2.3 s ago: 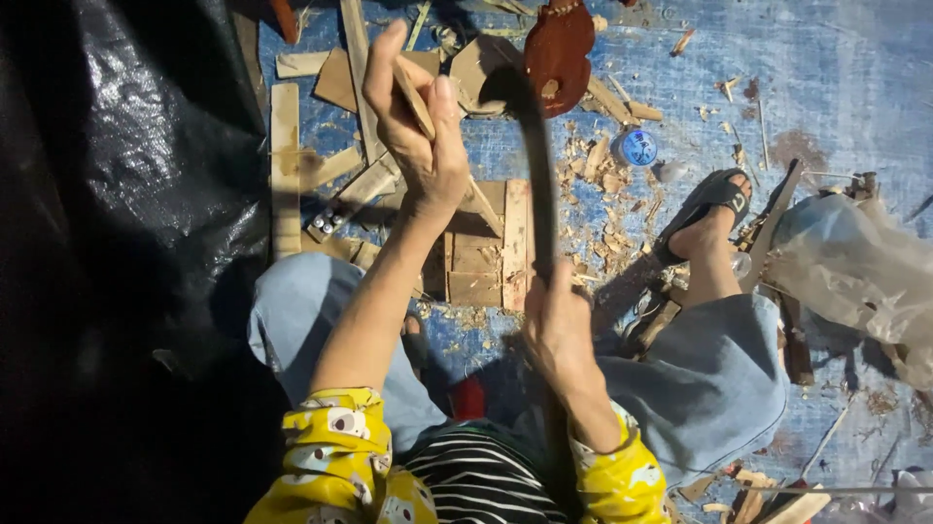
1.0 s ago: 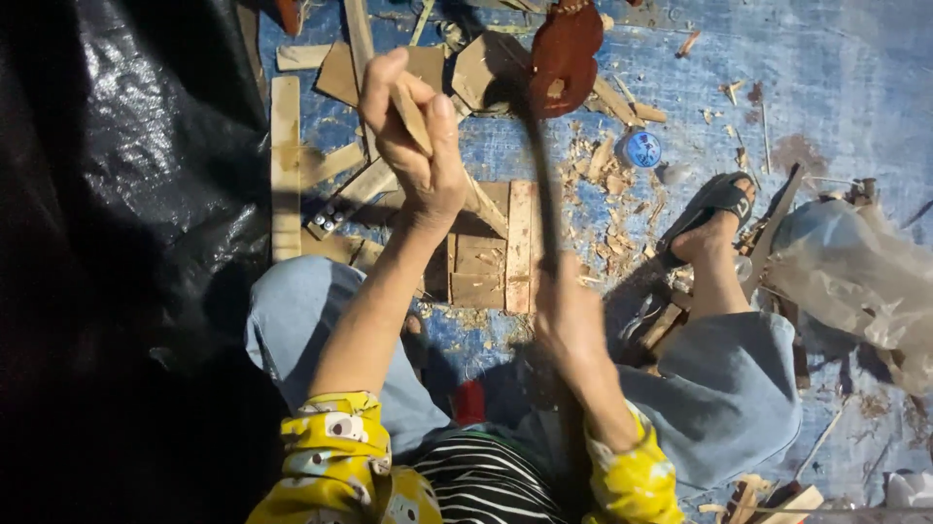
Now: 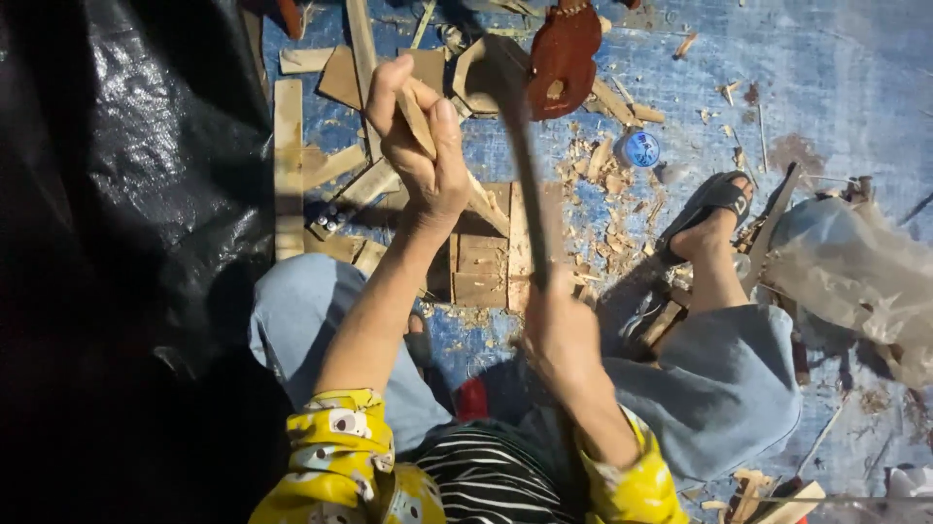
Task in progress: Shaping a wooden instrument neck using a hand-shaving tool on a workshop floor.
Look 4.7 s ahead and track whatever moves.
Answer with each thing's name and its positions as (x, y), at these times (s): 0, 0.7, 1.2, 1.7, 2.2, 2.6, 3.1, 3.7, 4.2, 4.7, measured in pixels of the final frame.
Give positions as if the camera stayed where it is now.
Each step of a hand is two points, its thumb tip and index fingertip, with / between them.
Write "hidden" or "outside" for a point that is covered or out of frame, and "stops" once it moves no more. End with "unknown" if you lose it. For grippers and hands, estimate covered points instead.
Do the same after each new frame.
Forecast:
tapered wooden neck piece: (458, 173) (459, 172) (456, 177) (457, 179) (422, 171) (388, 144) (414, 133) (378, 189) (370, 189) (377, 189)
hooked billhook knife: (536, 233) (517, 239) (516, 240) (526, 239) (555, 258) (561, 261) (558, 270) (547, 279) stops
left hand: (437, 104)/(402, 62) (427, 106)/(392, 60) (427, 104)/(390, 59) (418, 106)/(382, 63) (371, 106)/(300, 58) (441, 174)/(392, 152) (450, 185)/(439, 174) (348, 167)/(417, 183) (323, 161)/(399, 158) (277, 145)/(345, 121)
right hand: (533, 297)/(548, 274) (521, 285)/(534, 272) (522, 299)/(528, 281) (525, 292)/(538, 278) (540, 293)/(547, 280) (540, 293)/(540, 289) (543, 294)/(547, 290) (532, 301)/(544, 296) (529, 301)/(541, 294) (527, 299)/(534, 295)

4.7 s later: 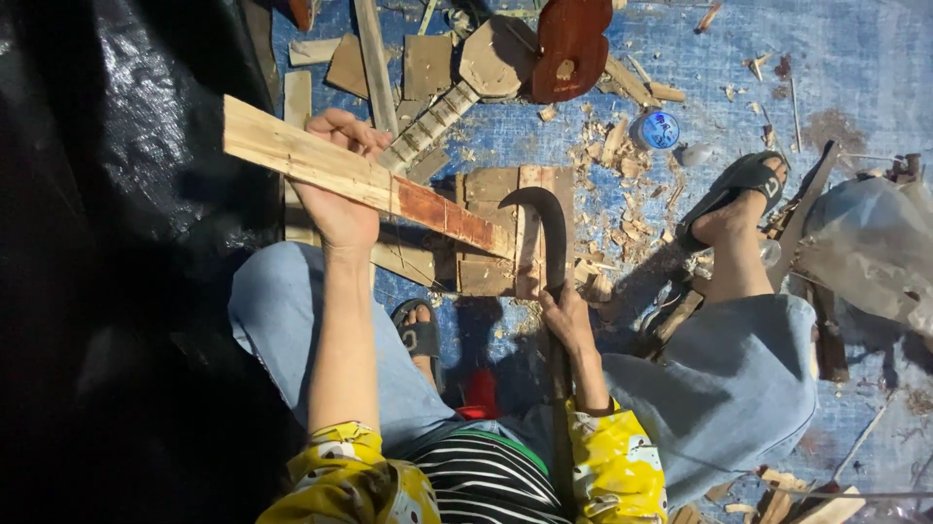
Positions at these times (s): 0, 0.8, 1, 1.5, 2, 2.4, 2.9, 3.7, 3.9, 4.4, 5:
tapered wooden neck piece: (376, 186) (395, 161) (402, 163) (422, 182) (436, 142) (463, 149) (473, 162) (467, 160) (470, 168) (466, 169) (477, 177)
hooked billhook knife: (555, 269) (569, 256) (565, 258) (553, 253) (530, 237) (560, 226) (536, 221) (587, 222) (521, 231) (557, 229) (517, 232)
left hand: (274, 146)/(342, 119) (316, 114)/(267, 50) (352, 115)/(307, 43) (313, 140)/(353, 132) (355, 76)/(392, 64) (409, 121)/(433, 61) (427, 128)/(455, 62) (405, 129)/(432, 66) (415, 143)/(449, 72) (404, 145)/(439, 82) (432, 151)/(470, 83)
right hand: (537, 294)/(545, 290) (557, 288)/(558, 281) (555, 287)/(556, 279) (542, 290)/(554, 257) (527, 287)/(541, 250) (547, 297)/(562, 254) (528, 285)/(549, 238) (585, 282)/(562, 301) (527, 285)/(545, 242) (546, 294)/(563, 278) (525, 289)/(542, 264)

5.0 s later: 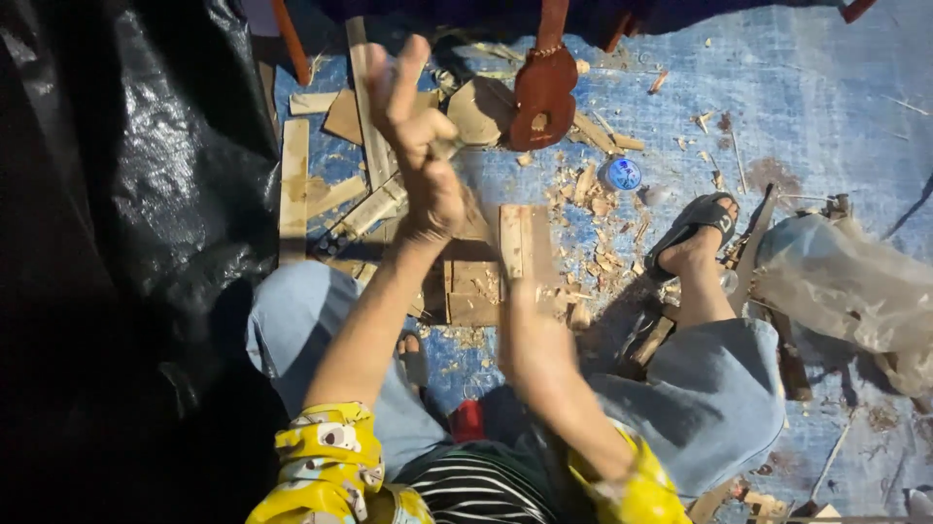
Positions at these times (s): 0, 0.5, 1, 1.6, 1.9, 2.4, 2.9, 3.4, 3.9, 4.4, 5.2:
tapered wooden neck piece: (465, 202) (471, 209) (480, 214) (487, 220) (475, 218) (471, 219) (473, 220) (460, 218) (373, 265) (363, 279) (369, 270)
hooked billhook knife: (499, 262) (500, 259) (523, 263) (529, 267) (583, 279) (548, 280) (504, 278) (526, 290) (531, 297) (533, 313) (535, 318)
left hand: (428, 178)/(458, 128) (435, 178)/(459, 136) (443, 178)/(469, 135) (459, 183)/(483, 140) (445, 182)/(469, 123) (436, 198)/(465, 146) (438, 203)/(465, 159) (419, 201)/(441, 159) (267, 284)/(273, 252) (228, 304)/(229, 287) (741, 433)/(727, 427)
right hand: (508, 315)/(523, 291) (514, 303)/(520, 288) (519, 313)/(535, 285) (525, 325)/(533, 307) (553, 337)/(581, 329) (538, 347)/(562, 315) (516, 338)/(530, 328) (528, 343)/(544, 317) (523, 339)/(537, 294) (518, 328)/(547, 290) (680, 201)/(704, 186)

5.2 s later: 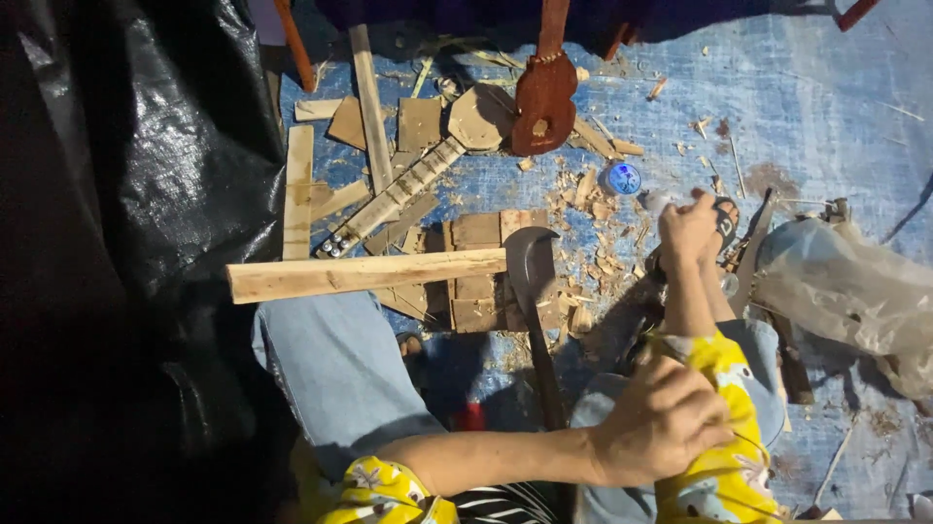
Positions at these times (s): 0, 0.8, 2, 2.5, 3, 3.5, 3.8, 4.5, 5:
tapered wooden neck piece: (367, 272) (367, 272) (367, 272) (367, 272) (367, 272) (393, 243) (462, 223) (495, 221) (505, 225)
hooked billhook knife: (534, 320) (534, 320) (534, 320) (534, 320) (534, 320) (532, 312) (522, 290) (567, 285) (549, 292)
left hand: (732, 431)/(719, 426) (712, 404)/(714, 369) (746, 437)/(730, 407) (690, 474)/(680, 447) (269, 336)/(246, 328) (266, 205)/(316, 205) (409, 168)/(437, 186) (474, 198)/(488, 195) (494, 204)/(507, 207)
right hand: (674, 207)/(697, 193) (793, 168)/(791, 159) (652, 248)/(652, 249) (687, 191)/(683, 186) (537, 308)/(568, 274) (527, 329)/(525, 312) (523, 338)/(527, 302) (542, 345)/(555, 328) (546, 348)/(566, 325)

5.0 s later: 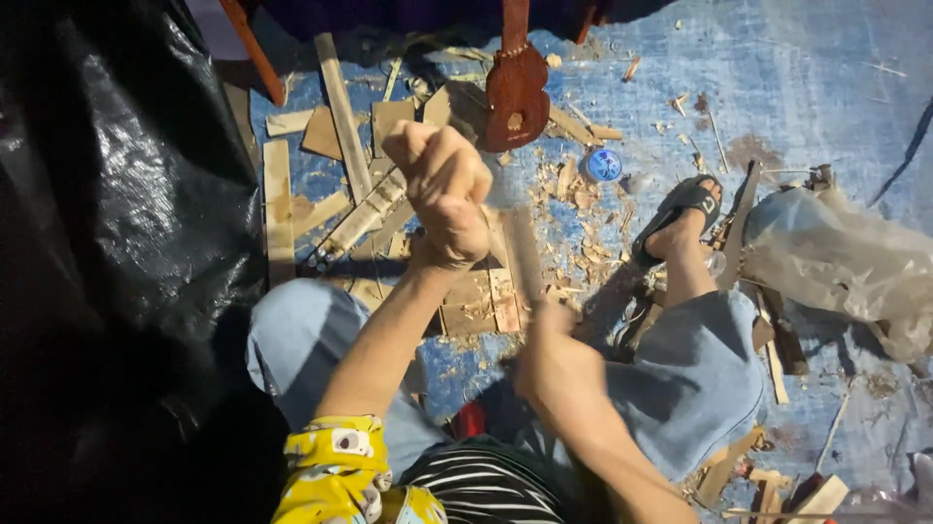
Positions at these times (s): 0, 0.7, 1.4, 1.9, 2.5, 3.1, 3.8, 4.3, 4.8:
tapered wooden neck piece: (478, 218) (482, 224) (466, 234) (461, 236) (460, 237) (464, 238) (450, 236) (408, 216) (392, 193)
hooked billhook knife: (531, 284) (526, 285) (514, 297) (526, 296) (568, 283) (568, 284) (507, 296) (556, 273) (556, 289)
left hand: (452, 205)/(474, 203) (471, 163)/(471, 181) (449, 175)/(448, 177) (442, 175)/(438, 178) (443, 186)/(437, 191) (436, 189)/(441, 191) (439, 199)/(434, 204) (337, 163)/(355, 198) (315, 155)/(324, 103)
right hand: (537, 339)/(555, 313) (520, 329)/(534, 310) (513, 343)/(519, 316) (523, 349)/(536, 308) (544, 343)/(572, 332) (548, 352)/(570, 323) (517, 345)/(521, 299) (552, 310)/(558, 295) (546, 326)/(558, 321)

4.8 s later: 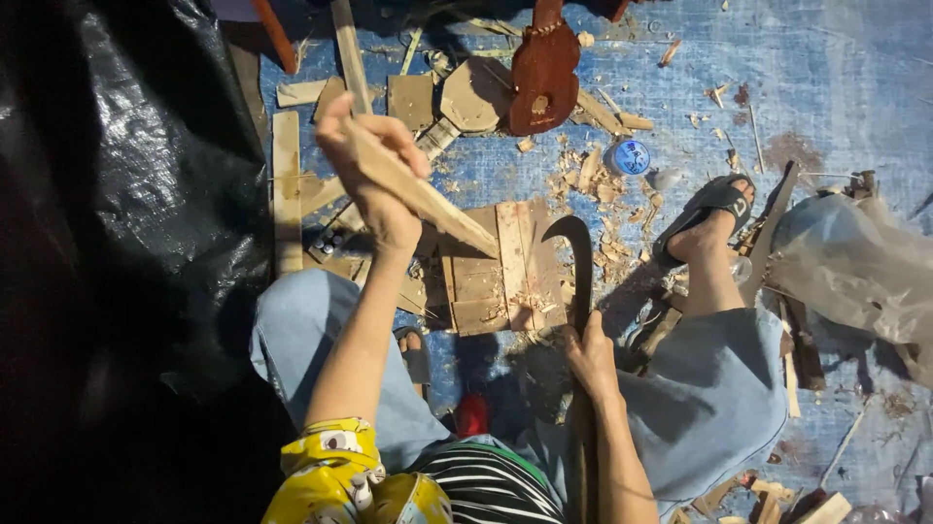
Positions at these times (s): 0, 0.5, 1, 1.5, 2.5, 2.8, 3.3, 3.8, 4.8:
tapered wooden neck piece: (417, 194) (422, 156) (406, 154) (405, 189) (426, 219) (432, 218) (426, 221) (421, 216) (451, 227)
hooked billhook knife: (582, 303) (583, 302) (583, 304) (582, 302) (504, 279) (488, 267) (504, 275) (507, 273) (528, 276)
left hand: (337, 162)/(350, 99) (404, 142)/(385, 125) (399, 140)/(375, 121) (360, 150)/(406, 165) (387, 194)/(388, 172) (382, 193)/(392, 178) (381, 199)/(392, 180) (385, 206)/(389, 183) (426, 188)/(424, 176)
right hand: (565, 331)/(578, 326) (566, 331)/(576, 324) (566, 331)/(577, 326) (565, 331)/(578, 325) (507, 321)/(512, 299) (495, 321)/(508, 306) (506, 320)/(516, 291) (514, 322)/(523, 291) (528, 320)/(539, 303)

